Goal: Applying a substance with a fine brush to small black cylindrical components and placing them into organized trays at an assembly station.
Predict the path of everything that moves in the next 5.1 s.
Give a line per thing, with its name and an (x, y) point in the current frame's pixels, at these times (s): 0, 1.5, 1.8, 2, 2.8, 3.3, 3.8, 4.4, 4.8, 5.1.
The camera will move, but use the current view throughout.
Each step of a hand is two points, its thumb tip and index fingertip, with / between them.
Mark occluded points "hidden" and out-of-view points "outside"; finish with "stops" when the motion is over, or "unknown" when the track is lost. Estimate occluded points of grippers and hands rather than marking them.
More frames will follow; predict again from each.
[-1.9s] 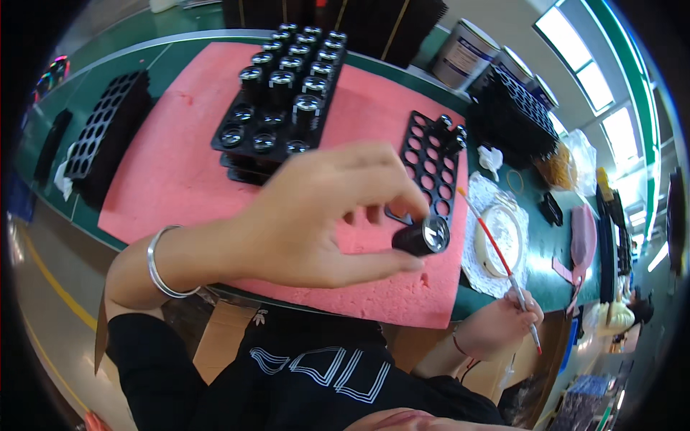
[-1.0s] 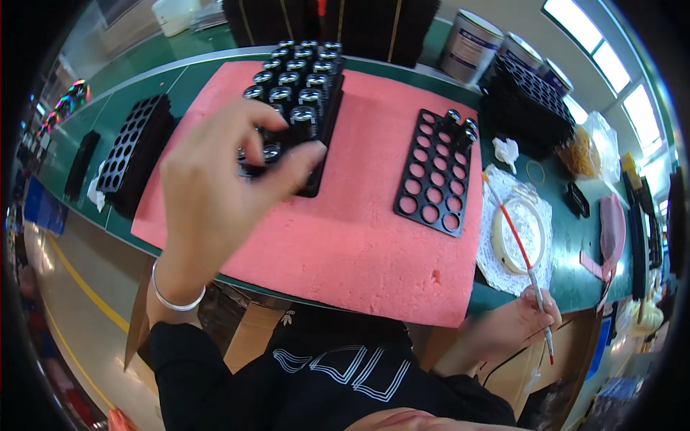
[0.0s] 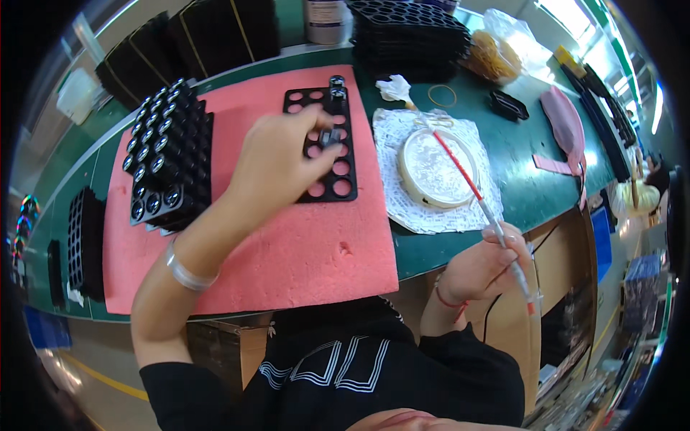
red and white fine brush: (480, 198) (428, 231) (425, 231) (426, 230) (422, 224) (424, 221) (436, 212) (454, 203) (450, 205) (452, 209)
small black cylindrical component: (329, 138) (286, 201) (291, 203) (293, 201) (293, 199) (295, 196) (297, 204) (121, 173) (135, 182) (128, 187)
left hand: (330, 150)/(323, 130) (293, 224)/(291, 205) (294, 231)/(292, 209) (295, 229)/(293, 208) (293, 227)/(295, 205) (292, 222)/(301, 197) (293, 231)/(301, 204) (134, 200)/(117, 174) (138, 194)/(129, 186) (129, 202)/(113, 192)
right hand: (512, 257)/(508, 235) (489, 281)/(476, 258) (485, 280)/(471, 257) (487, 277)/(471, 255) (482, 272)/(465, 248) (481, 264)/(470, 241) (489, 259)/(477, 242) (500, 249)/(495, 234) (500, 250)/(492, 235) (502, 257)/(493, 240)

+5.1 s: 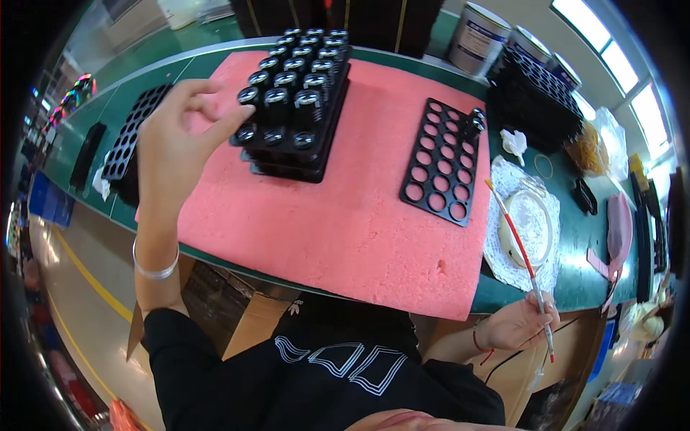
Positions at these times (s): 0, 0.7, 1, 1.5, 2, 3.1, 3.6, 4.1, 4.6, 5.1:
red and white fine brush: (528, 265) (548, 262) (554, 285) (557, 285) (554, 289) (575, 268) (558, 300) (538, 275) (504, 264) (508, 267)
small black cylindrical component: (473, 127) (470, 125) (473, 206) (415, 228) (422, 216) (427, 196) (418, 196) (423, 195) (426, 200) (431, 208)
left hand: (246, 118)/(226, 98) (467, 133)/(455, 116) (460, 211)/(470, 188) (400, 237)/(413, 215) (411, 231)/(412, 209) (420, 221)/(415, 205) (411, 215)/(409, 201) (416, 217)/(414, 200) (418, 221)/(415, 204) (418, 223)/(428, 205)
right hand: (550, 318)/(548, 302) (546, 324)/(551, 304) (559, 334)/(560, 315) (575, 321)/(568, 303) (583, 326)/(570, 310) (574, 330)/(577, 307) (566, 329)/(564, 314) (565, 330)/(562, 314) (547, 316)/(542, 298) (551, 312)/(544, 296)

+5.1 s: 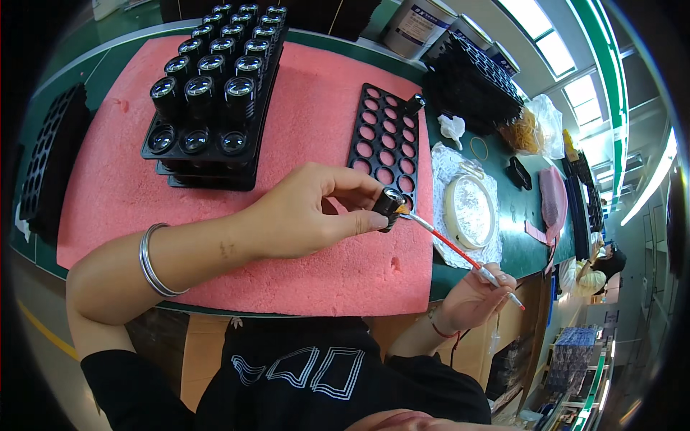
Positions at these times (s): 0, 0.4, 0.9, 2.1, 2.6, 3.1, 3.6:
red and white fine brush: (463, 254) (464, 255) (481, 248) (503, 248) (501, 245) (512, 276) (507, 255)
small black cylindrical component: (387, 208) (391, 213) (347, 199) (240, 126) stops
small black cylindrical component: (414, 105) (414, 105) (414, 105) (414, 105) (422, 97) (368, 237) (362, 218)
left hand: (376, 227)/(383, 204) (376, 230)/(394, 204) (321, 235)/(339, 185) (405, 191)/(410, 151) (422, 109)/(415, 92) (343, 241)/(381, 220) (350, 240)/(356, 212)
right hand: (511, 292)/(502, 278) (511, 294)/(503, 282) (512, 294)/(503, 280) (507, 307)/(507, 286) (508, 300)/(508, 279) (529, 305)/(518, 288) (531, 297)/(525, 282)

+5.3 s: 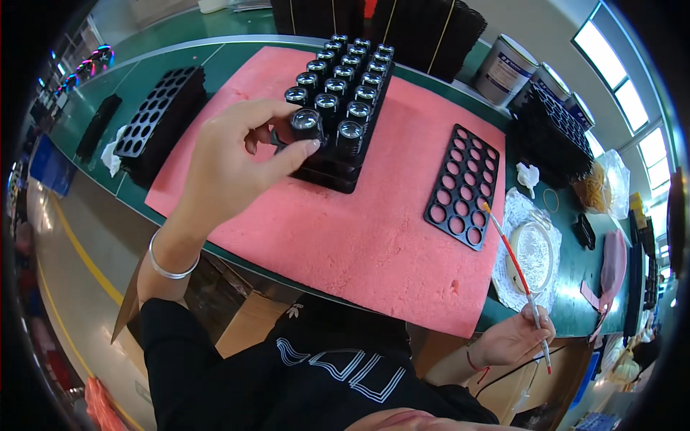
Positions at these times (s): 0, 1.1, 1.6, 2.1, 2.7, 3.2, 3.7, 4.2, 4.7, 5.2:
red and white fine brush: (524, 283) (575, 278) (588, 312) (579, 319) (575, 323) (581, 318) (578, 318) (573, 324) (567, 301) (554, 286)
black perforated tray: (465, 185) (472, 185) (458, 163) (576, 87) hidden hidden hidden hidden hidden hidden
left hand: (309, 153)/(303, 118) (482, 217)/(464, 173) (480, 181)/(453, 178) (568, 95)/(566, 84) (597, 157)/(598, 115) outside (182, 92)/(150, 91) (182, 94)/(148, 90) (155, 94)/(152, 86) (154, 98)/(165, 86)
right hand: (547, 337)/(540, 321) (541, 352)/(554, 334) (556, 358)/(567, 344) (555, 363)/(566, 345) (555, 360)/(565, 343) (560, 351)/(569, 336) (563, 341)/(573, 330) (563, 344)/(573, 330) (563, 333)/(567, 319) (582, 297)/(569, 295)

